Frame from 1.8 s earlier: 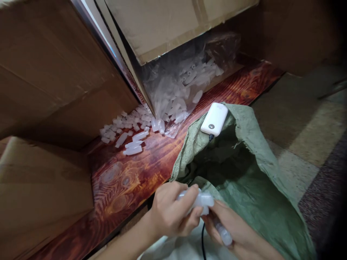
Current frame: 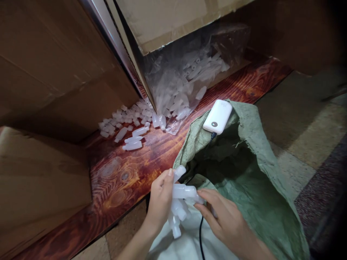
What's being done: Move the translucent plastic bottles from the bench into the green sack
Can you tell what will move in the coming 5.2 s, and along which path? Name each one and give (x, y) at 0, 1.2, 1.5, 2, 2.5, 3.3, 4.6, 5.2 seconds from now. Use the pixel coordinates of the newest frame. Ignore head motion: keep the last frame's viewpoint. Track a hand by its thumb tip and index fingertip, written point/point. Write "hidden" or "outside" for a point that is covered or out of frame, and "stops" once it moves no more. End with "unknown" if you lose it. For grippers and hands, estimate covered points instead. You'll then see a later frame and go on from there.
bunch of translucent plastic bottles: (179, 198) (178, 205) (180, 207) (180, 201) (177, 194) (173, 179) (157, 151) (34, 128)
handful of translucent bottle caps: (200, 199) (199, 210) (199, 213) (204, 202) (193, 219) hidden hidden hidden
left hand: (172, 172)/(176, 185) (174, 176)/(174, 188) (174, 178)/(175, 191) (172, 177)/(179, 179) (169, 168)/(172, 176) (162, 161)/(170, 165) (149, 130)/(161, 133) outside/(36, 106)
right hand: (201, 206)/(197, 196) (204, 242)/(198, 206) (198, 219)/(197, 209) (199, 198)/(198, 200) (191, 225)/(190, 210) (186, 195)/(184, 199) (162, 181)/(165, 164) (139, 132)/(142, 131)

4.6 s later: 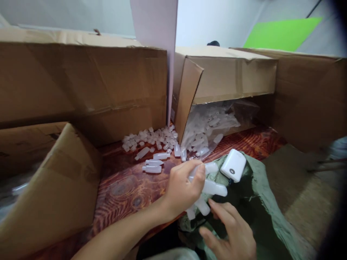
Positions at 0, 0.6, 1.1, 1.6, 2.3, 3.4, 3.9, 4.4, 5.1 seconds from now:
bunch of translucent plastic bottles: (205, 188) (146, 148) (105, 131) (115, 133) (149, 147) (165, 154) (170, 155) stops
handful of translucent bottle caps: hidden hidden hidden hidden (178, 163) hidden (193, 198) (190, 195) (185, 191)
left hand: (203, 167)/(208, 171) (132, 132)/(146, 130) (64, 107)/(99, 108) (81, 109)/(111, 109) (129, 124)/(145, 128) (154, 133)/(163, 138) (160, 133)/(166, 143) unknown
right hand: (205, 222)/(208, 203) (184, 162)/(181, 161) unknown

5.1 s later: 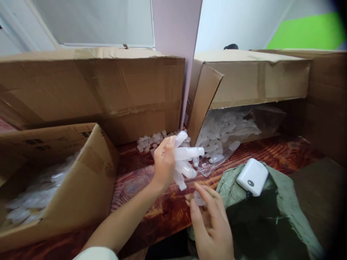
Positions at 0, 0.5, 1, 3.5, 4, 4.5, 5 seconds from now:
left hand: (171, 138)/(180, 143) (175, 145)/(182, 143) (165, 138)/(174, 137) (294, 250)/(283, 217) (284, 237)/(277, 228) (177, 181)/(184, 172) (154, 162)/(158, 160)
right hand: (193, 203)/(193, 188) (186, 195)/(187, 184) (184, 191)/(182, 181) unknown

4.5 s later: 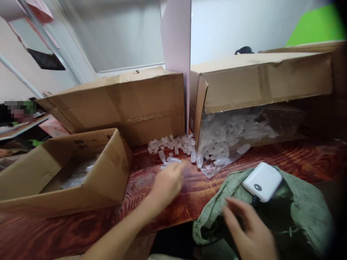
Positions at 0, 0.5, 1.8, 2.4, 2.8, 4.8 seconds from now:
small bunch of translucent plastic bottles: (171, 162) (166, 166) (151, 180) (156, 182) (154, 184) hidden
left hand: (176, 176)/(184, 170) (160, 161)/(164, 160) (144, 171)/(151, 170) (152, 173)/(153, 176) (147, 175)/(151, 176) unknown
right hand: (223, 210)/(223, 200) (166, 174)/(166, 167) (174, 166)/(171, 159) (154, 180)/(153, 183) (158, 187)/(159, 180) (169, 196)/(166, 190)

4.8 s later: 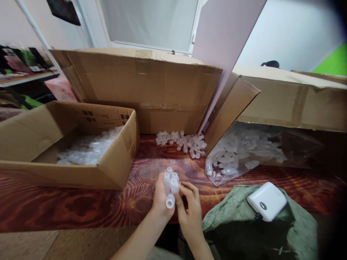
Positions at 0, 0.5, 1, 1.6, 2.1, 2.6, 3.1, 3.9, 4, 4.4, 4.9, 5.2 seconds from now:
small bunch of translucent plastic bottles: hidden (168, 161) (168, 160) (166, 157) (165, 157) (164, 156) (164, 156) (169, 160) (168, 161) (169, 161) (171, 164) (175, 171)
handful of translucent bottle caps: hidden hidden hidden hidden hidden hidden hidden hidden hidden (174, 156) (186, 176) (194, 171)
right hand: (179, 195)/(177, 188) (189, 153)/(192, 150) (183, 153)/(186, 149) (180, 155)/(182, 150) (180, 154)/(184, 150) (183, 151)/(188, 148) (187, 149)/(188, 151) (170, 158)/(170, 151) (169, 158)/(169, 153) (172, 162)/(171, 157) (183, 167)/(182, 162) (190, 168)/(195, 166)

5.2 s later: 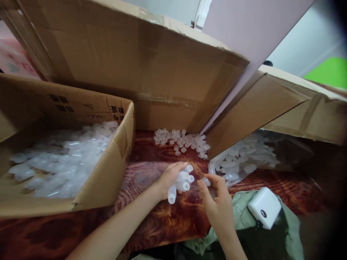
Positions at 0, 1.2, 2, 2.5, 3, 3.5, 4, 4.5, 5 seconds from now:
small bunch of translucent plastic bottles: (181, 182) (186, 203) (184, 202) (182, 183) (182, 182) (187, 193) (186, 194) (188, 196) hidden
handful of translucent bottle caps: (206, 184) hidden hidden (213, 231) (204, 212) (213, 197) hidden hidden hidden
left hand: (187, 163)/(189, 169) (199, 184)/(197, 195) (197, 182)/(196, 192) (187, 165)/(189, 171) (185, 163)/(186, 168) (195, 171)/(193, 178) (195, 173)/(193, 180) (195, 174)/(194, 183) unknown
right hand: (202, 182)/(205, 176) (208, 198)/(207, 200) (203, 199)/(199, 189) (205, 213)/(203, 207) (203, 206)/(202, 201) (212, 198)/(213, 185) (205, 199)/(200, 190) (202, 200)/(203, 194) (203, 196)/(209, 202)

